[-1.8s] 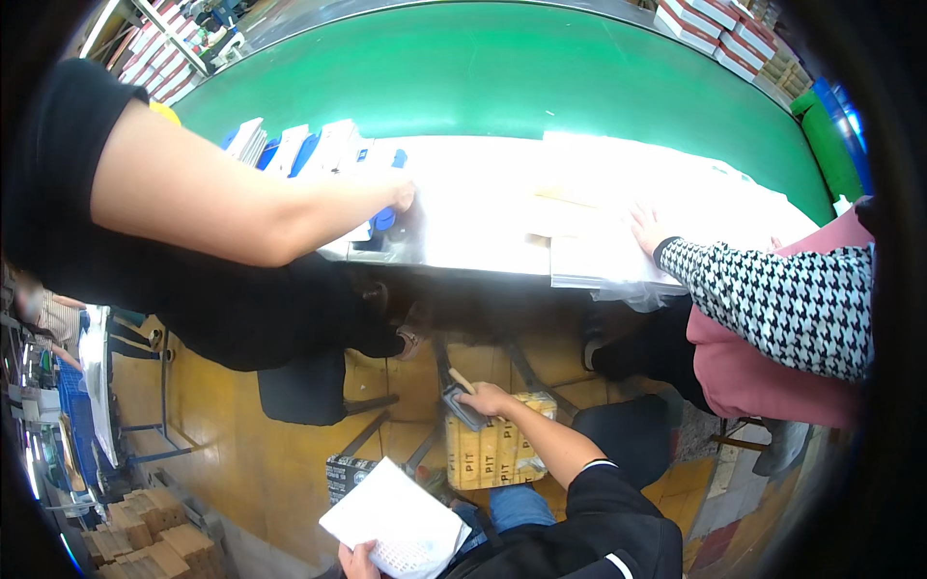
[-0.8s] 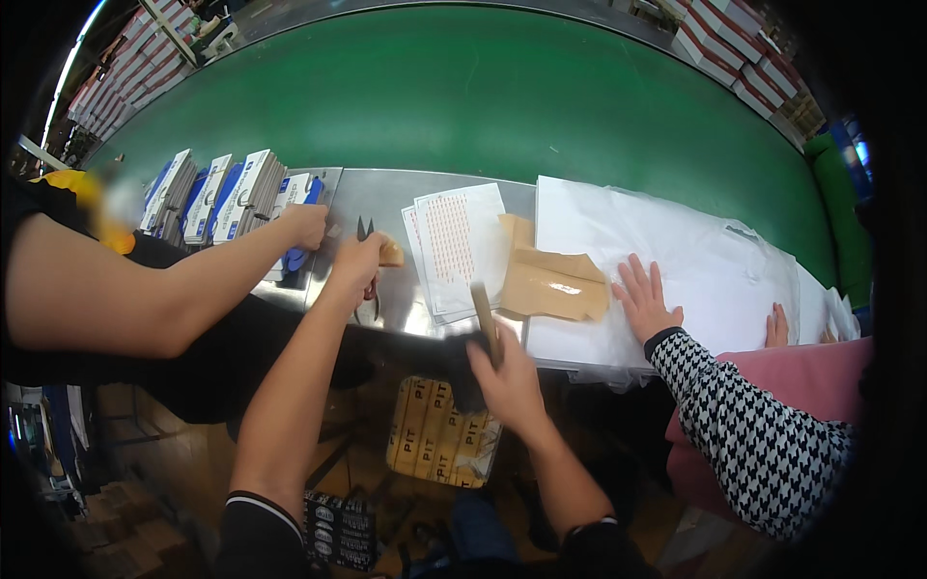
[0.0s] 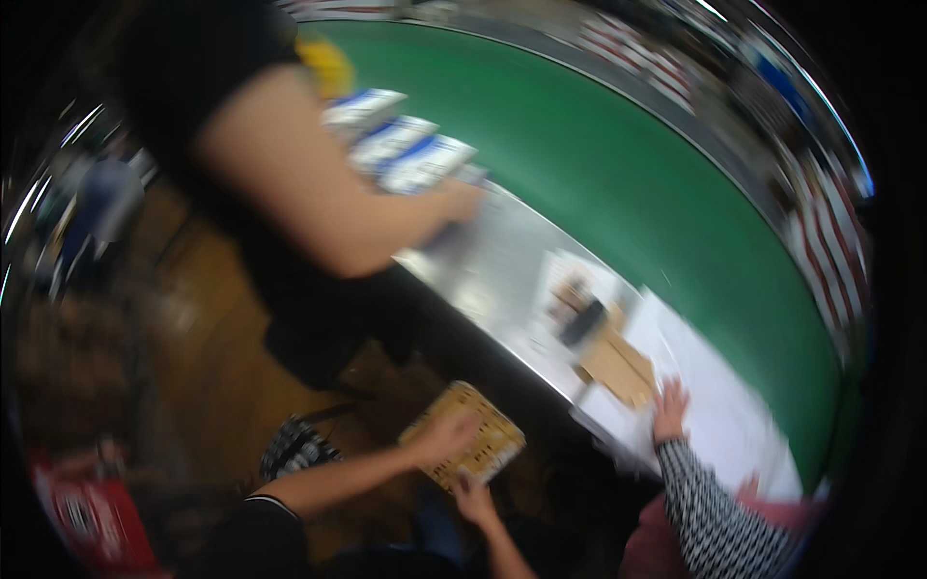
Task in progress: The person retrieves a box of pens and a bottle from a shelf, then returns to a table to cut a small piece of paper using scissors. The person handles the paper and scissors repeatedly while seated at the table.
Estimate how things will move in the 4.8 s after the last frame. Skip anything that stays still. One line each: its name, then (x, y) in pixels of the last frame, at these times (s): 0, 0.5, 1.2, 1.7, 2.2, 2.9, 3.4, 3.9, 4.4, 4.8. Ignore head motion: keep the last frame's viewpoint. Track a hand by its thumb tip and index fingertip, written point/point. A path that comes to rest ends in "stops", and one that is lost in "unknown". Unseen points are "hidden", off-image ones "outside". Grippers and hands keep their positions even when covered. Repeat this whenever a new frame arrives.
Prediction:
left hand: (472, 427)/(472, 419) (325, 540)/(319, 522) outside outside unknown
right hand: (450, 479)/(454, 474) (398, 497)/(402, 486) (320, 542)/(329, 534) (262, 569)/(265, 562) outside unknown

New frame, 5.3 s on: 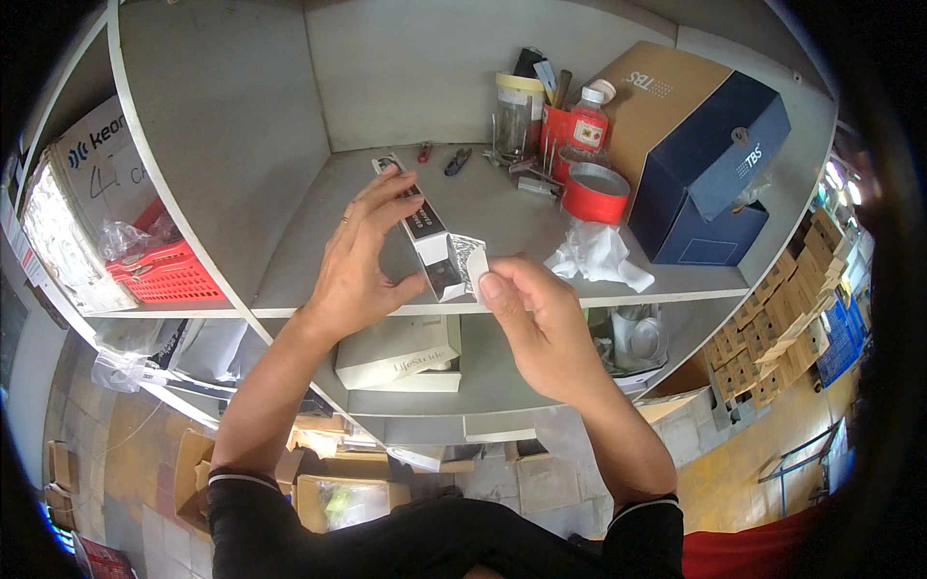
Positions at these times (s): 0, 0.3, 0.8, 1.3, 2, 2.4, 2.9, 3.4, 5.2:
black and white pen box: (420, 224) (416, 224) (410, 242) (424, 245) (415, 202) (447, 209) (447, 209) (447, 209) hidden
clear plastic bottle with red label: (585, 130) (585, 130) (585, 130) (585, 130) (585, 130) (585, 130) (587, 115) (519, 86) outside
white cloth rag: (600, 255) (600, 255) (600, 255) (600, 255) (594, 247) (632, 251) (685, 300) (630, 411) outside
left hand: (421, 269)/(420, 200) (416, 269)/(419, 202) (410, 285)/(401, 208) (409, 287)/(410, 217) (406, 247)/(413, 173) (551, 146)/(536, 120) (611, 111)/(572, 89) (513, 32)/(489, 22) outside
right hand: (485, 284)/(478, 274) (482, 288)/(475, 273) (453, 307)/(453, 277) (473, 296)/(481, 284) (579, 236)/(591, 203) (648, 243)/(648, 240) (718, 274)/(694, 262) (624, 416)/(617, 414) outside

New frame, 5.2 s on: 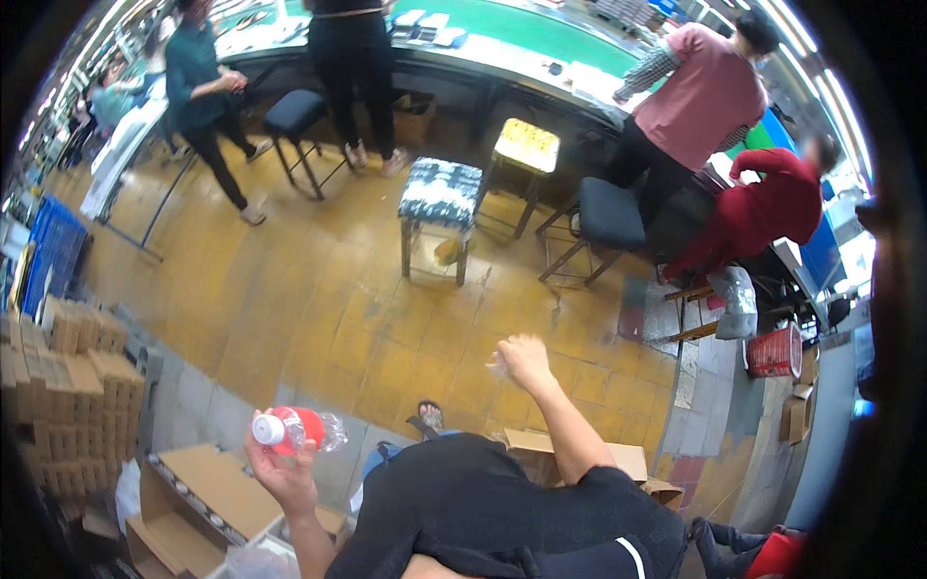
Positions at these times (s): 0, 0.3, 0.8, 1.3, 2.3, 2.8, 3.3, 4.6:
clear plastic bottle with red label: (298, 430) (343, 326) (379, 175) (518, 157) (495, 59) (467, 34) (479, 38) hidden
white cloth rag: (498, 366) (473, 326) (521, 213) (574, 229) (540, 103) (479, 46) (479, 46) hidden
left hand: (311, 440)/(257, 413) (359, 343)/(320, 306) (393, 197)/(375, 164) (526, 179)/(509, 150) (500, 65)/(486, 52) (473, 39)/(461, 31) (485, 45)/(467, 35) (459, 394)/(456, 394)
right hand: (496, 352)/(500, 349) (478, 333)/(477, 335) (541, 225)/(533, 230) (573, 236)/(574, 246) (538, 115)/(539, 123) (498, 67)/(506, 67) (523, 124)/(526, 130) (379, 279)/(373, 279)

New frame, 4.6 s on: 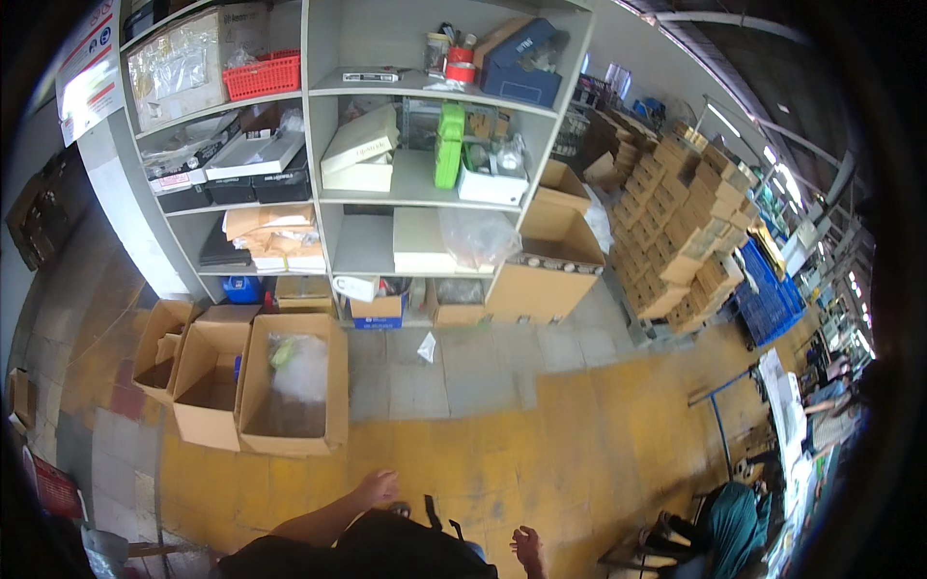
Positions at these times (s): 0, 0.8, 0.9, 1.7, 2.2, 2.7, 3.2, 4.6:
black and white pen box: (371, 77) (371, 77) (371, 77) (387, 69) (386, 75) (390, 68) stops
left hand: (397, 476)/(398, 475) (364, 128)/(368, 108) (363, 116)/(370, 97) (371, 81)/(386, 54) (368, 83)/(381, 56) stops
right hand: (516, 533)/(519, 530) (456, 190)/(454, 176) (449, 178)/(447, 164) (416, 72)/(416, 63) (408, 82)/(409, 73) (404, 83)/(405, 78) (401, 80)/(403, 73) (470, 47)/(462, 52)

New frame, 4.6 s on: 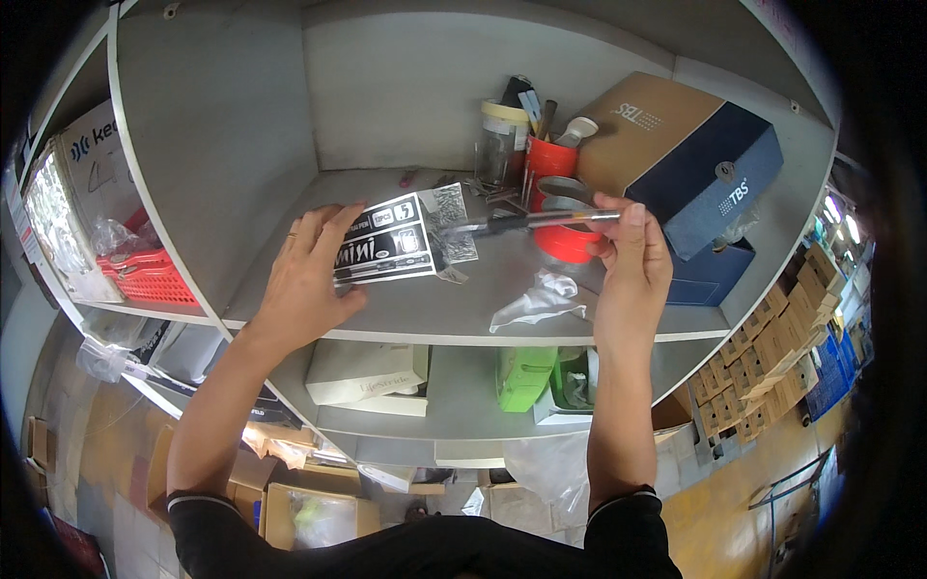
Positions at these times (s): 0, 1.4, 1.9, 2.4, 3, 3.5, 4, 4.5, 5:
black and white pen box: (382, 240) (403, 262) (403, 262) (409, 265) (411, 262) (411, 262) (412, 263) (417, 263) (411, 286)
clear pen with black grip: (533, 220) (548, 267) (578, 216) (551, 248) (535, 258) (524, 274) (552, 256) (558, 260) (555, 269)
left hand: (352, 286)/(360, 203) (483, 325)/(453, 355) (408, 292)/(380, 274) (396, 290)/(376, 246) (388, 299)/(366, 262) (390, 301)/(367, 267) (391, 300)/(369, 265) (384, 300)/(358, 274) (380, 302)/(356, 288)
right hand: (632, 206)/(597, 205) (518, 286)/(508, 289) (565, 220)/(548, 223) (483, 255)/(487, 258) (472, 268)/(475, 263) (471, 278)/(469, 268) (485, 263)/(488, 259) (497, 282)/(505, 280) (494, 294)/(507, 298)

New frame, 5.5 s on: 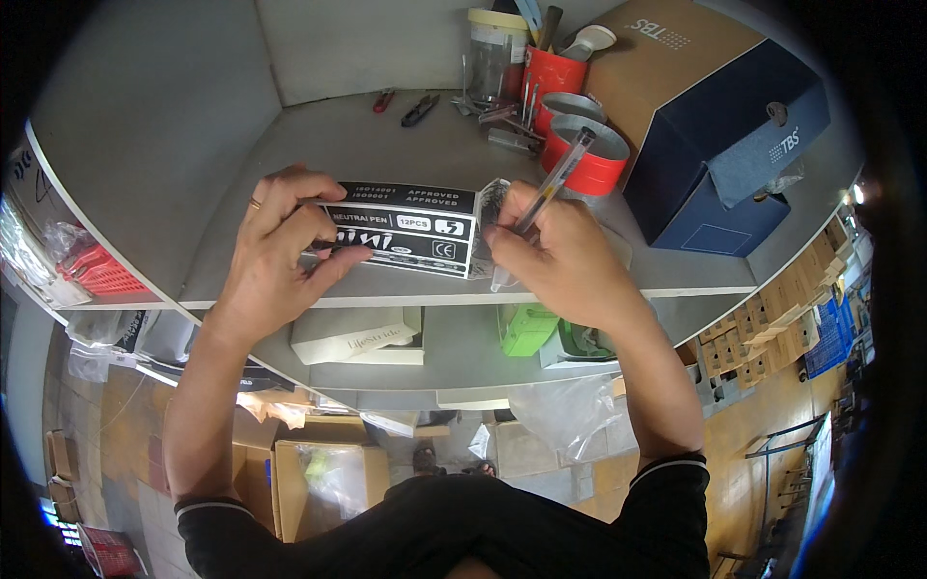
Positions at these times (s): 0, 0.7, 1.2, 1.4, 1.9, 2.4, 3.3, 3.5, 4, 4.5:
black and white pen box: (394, 229) (398, 228) (399, 186) (417, 181) (417, 181) hidden hidden hidden hidden hidden
clear pen with black grip: (549, 188) (554, 192) (692, 300) (689, 383) (627, 536) outside hidden hidden hidden hidden
left hand: (356, 253)/(319, 245) (356, 255)/(322, 245) (374, 195)/(334, 188) (363, 209)/(338, 198) (550, 505)/(552, 493) outside unknown
right hand: (490, 236)/(503, 234) (493, 239)/(508, 239) (660, 263)/(658, 263) (650, 352)/(654, 345) (637, 543)/(625, 532) unknown

